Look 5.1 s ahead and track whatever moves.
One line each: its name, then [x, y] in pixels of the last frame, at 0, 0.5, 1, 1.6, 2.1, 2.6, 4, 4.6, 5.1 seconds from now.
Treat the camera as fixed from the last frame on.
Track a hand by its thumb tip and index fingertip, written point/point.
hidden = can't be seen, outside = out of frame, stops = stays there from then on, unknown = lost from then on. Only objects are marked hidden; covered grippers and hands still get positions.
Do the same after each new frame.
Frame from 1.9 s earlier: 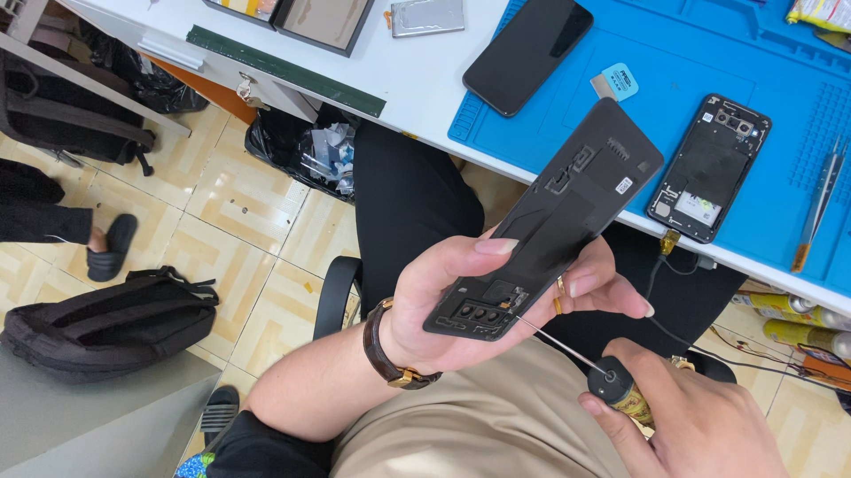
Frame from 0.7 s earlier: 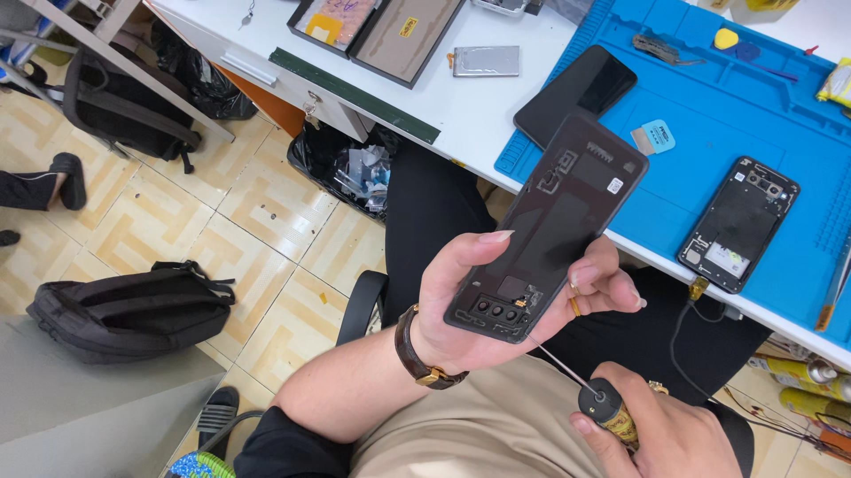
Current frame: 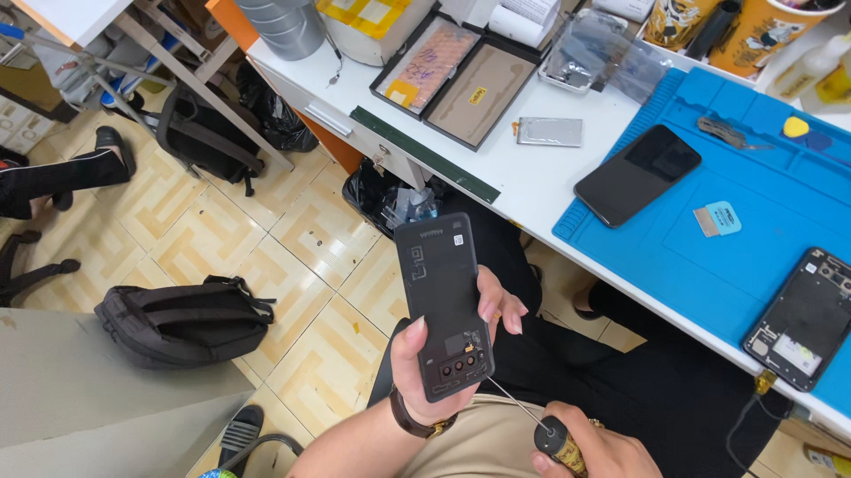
black phone back cover: [445, 304] [420, 258] [486, 218] [509, 204] [497, 197] [495, 197] [438, 226] stops
yellow and black rotary glue remover tool: [558, 442] [524, 415] [546, 394] [588, 387] [576, 385] [575, 387] [557, 402] stops
left hand: [422, 325]/[466, 252] [394, 290]/[420, 228] [452, 226]/[500, 201] [490, 214]/[545, 214] [478, 208]/[526, 211] [465, 210]/[526, 198] [437, 272]/[478, 251] [432, 282]/[472, 250] [432, 289]/[458, 228]
right hand: [536, 457]/[547, 423] [505, 432]/[513, 410] [522, 411]/[523, 380] [569, 400]/[579, 376] [560, 400]/[567, 375] [558, 403]/[565, 379] [541, 415]/[540, 394] stops

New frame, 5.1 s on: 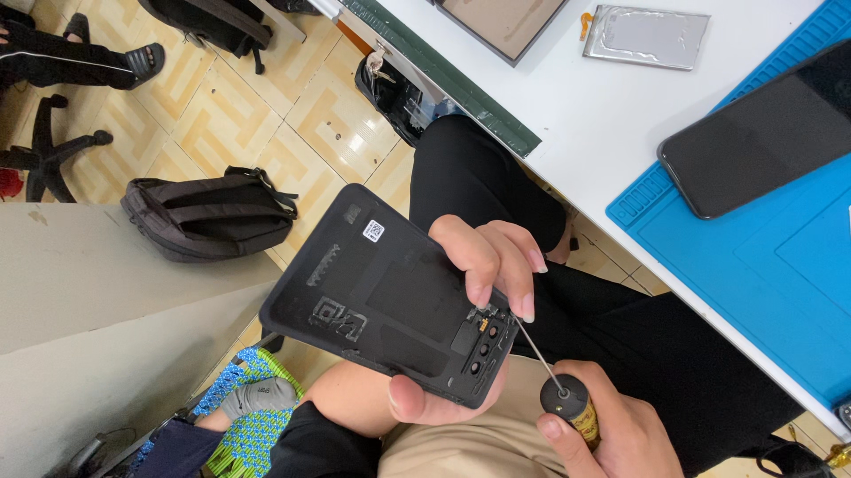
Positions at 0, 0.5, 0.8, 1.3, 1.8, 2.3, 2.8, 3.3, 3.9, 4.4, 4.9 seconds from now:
black phone back cover: [399, 300] [400, 305] [404, 303] [421, 298] [696, 241] outside outside outside outside outside outside
yellow and black rotary glue remover tool: [569, 405] [568, 405] [568, 405] [578, 404] [628, 441] [642, 450] [654, 407] [571, 403] [591, 403] [637, 431] [693, 456]
left hand: [390, 395]/[447, 280] [395, 410]/[428, 274] [399, 400]/[460, 301] [401, 389]/[457, 274] [695, 247]/[737, 242] outside/[770, 250] [748, 346]/[769, 381] [527, 202]/[546, 244] [566, 266]/[584, 268] [732, 253]/[737, 248] outside/[807, 244]
right hand: [546, 422]/[553, 390] [545, 425]/[552, 386] [544, 422]/[551, 390] [555, 424]/[561, 389] [599, 457]/[591, 412] [614, 455]/[612, 421] [643, 428]/[608, 398] [561, 418]/[551, 401] [567, 418]/[566, 394] [618, 456]/[602, 406] outside/[654, 427]

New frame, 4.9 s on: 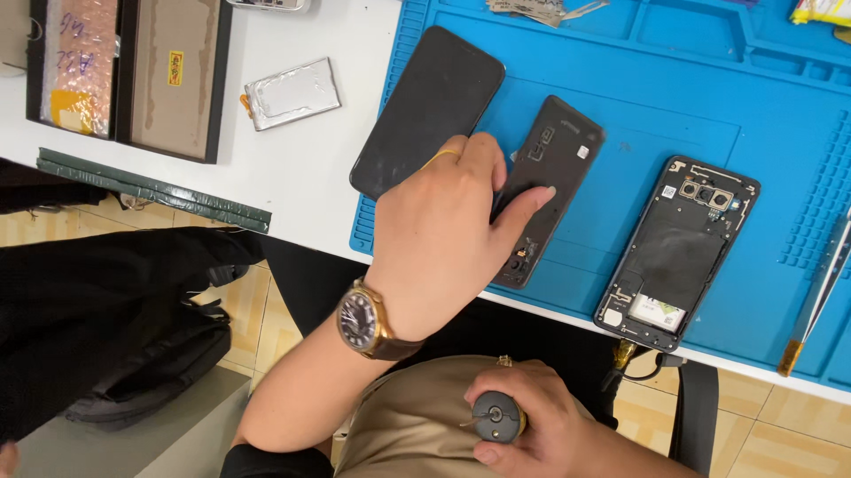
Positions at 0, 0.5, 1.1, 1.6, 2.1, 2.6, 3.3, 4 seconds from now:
black phone back cover: [545, 189] [325, 254] [206, 321] [219, 319] [244, 303] [235, 310] [254, 309] [276, 292]
yellow and black rotary glue remover tool: [499, 417] [495, 379] [462, 384] [466, 388] [461, 399] [461, 393] [456, 401] [450, 407]
left hand: [546, 196]/[485, 202] [320, 278]/[372, 208] [217, 364]/[253, 264] [226, 354]/[251, 260] [241, 334]/[266, 236] [231, 337]/[251, 235] [242, 337]/[271, 243] [263, 318]/[295, 224]
right hand: [477, 456]/[473, 403] [480, 399]/[481, 369] [446, 402]/[452, 378] [448, 408]/[454, 383] [443, 421]/[450, 392] [445, 418]/[450, 382] [438, 427]/[442, 396] [432, 435]/[432, 402]

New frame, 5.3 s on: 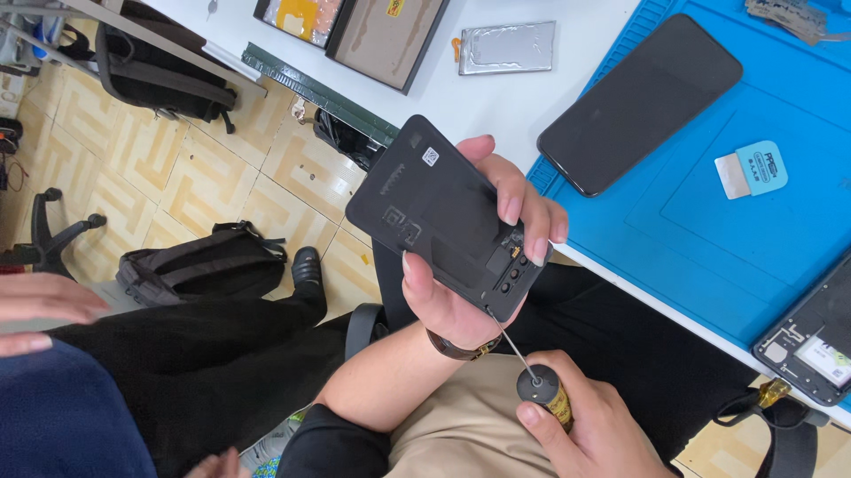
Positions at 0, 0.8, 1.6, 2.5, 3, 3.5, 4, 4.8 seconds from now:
black phone back cover: [449, 222] [469, 239] [488, 260] [492, 283] [494, 284] [491, 308] [495, 321] [477, 333]
yellow and black rotary glue remover tool: [544, 392] [547, 386] [547, 390] [545, 398] [543, 399] [544, 406] [546, 410] [548, 422]
left hand: [412, 262]/[487, 150] [440, 280]/[519, 175] [483, 262]/[541, 214] [511, 362]/[518, 272] [510, 346]/[512, 270] [509, 348]/[502, 279] [503, 291]/[506, 286] [487, 280]/[501, 259]
right hand: [524, 408]/[527, 380] [530, 407]/[531, 372] [527, 412]/[528, 371] [522, 424]/[522, 381] [520, 424]/[524, 384] [523, 430]/[523, 386] [528, 436]/[527, 394] [527, 445]/[527, 406]

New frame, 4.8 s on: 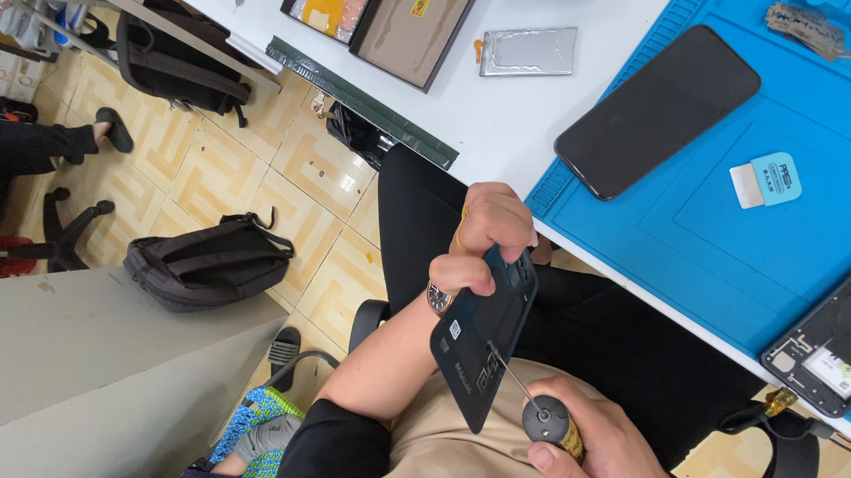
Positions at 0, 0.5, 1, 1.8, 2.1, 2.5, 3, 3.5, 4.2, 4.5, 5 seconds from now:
black phone back cover: [487, 332] [485, 323] [646, 252] [664, 226] [664, 226] [664, 226] [664, 226] [664, 226] [537, 310] [441, 253] [427, 257]
yellow and black rotary glue remover tool: [552, 425] [554, 429] [688, 448] [587, 407] [571, 393] [587, 436] [714, 431] [748, 290] [652, 388] [573, 381] [561, 385]
left hand: [499, 280]/[514, 260] [493, 266]/[508, 254] [647, 275]/[641, 293] [585, 348]/[615, 380] [551, 313]/[568, 354] [540, 336]/[566, 391] [338, 213]/[343, 186] [485, 269]/[497, 264] [561, 334]/[636, 293] [467, 283]/[514, 197] [445, 292]/[494, 200]
right hand: [530, 446]/[531, 409] [529, 454]/[532, 418] [699, 467]/[648, 421] [570, 430]/[561, 388] [559, 418]/[542, 390] [619, 468]/[555, 453] [701, 458]/[660, 416] [693, 305]/[772, 258] [574, 388]/[618, 375] [556, 398]/[567, 366] [542, 402]/[554, 376]

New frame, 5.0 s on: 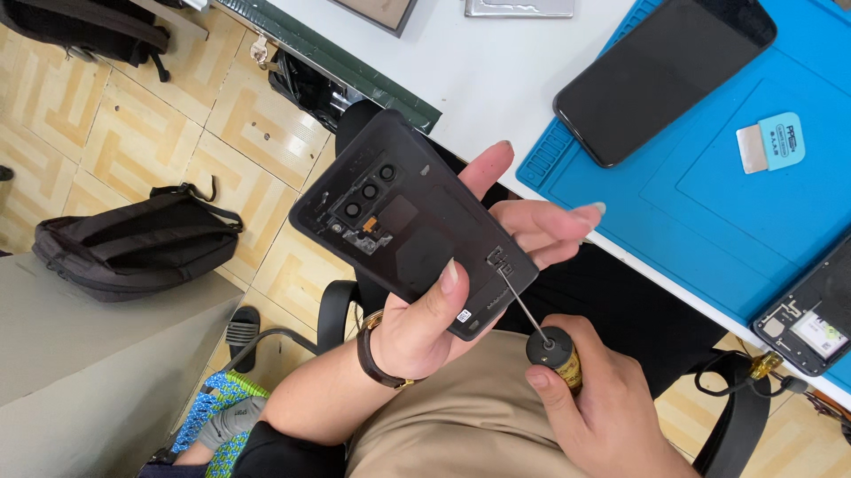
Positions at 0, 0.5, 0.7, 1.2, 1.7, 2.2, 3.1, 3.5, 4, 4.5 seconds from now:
black phone back cover: [416, 228] [434, 218] [439, 215] [440, 218] [418, 237] [424, 258] [411, 260] [399, 258] [406, 255] [406, 261]
left hand: [458, 277]/[502, 158] [409, 283]/[537, 169] [391, 274]/[546, 172] [406, 274]/[562, 204] [385, 302]/[528, 243] [354, 307]/[494, 236] [328, 299]/[478, 232] [316, 300]/[466, 228] [324, 293]/[467, 227] [327, 302]/[464, 227]
right hand: [539, 374]/[544, 344] [539, 369]/[550, 339] [541, 369]/[549, 342] [542, 374]/[536, 350] [542, 380]/[527, 355] [532, 374]/[523, 347] [531, 376]/[533, 345] stops

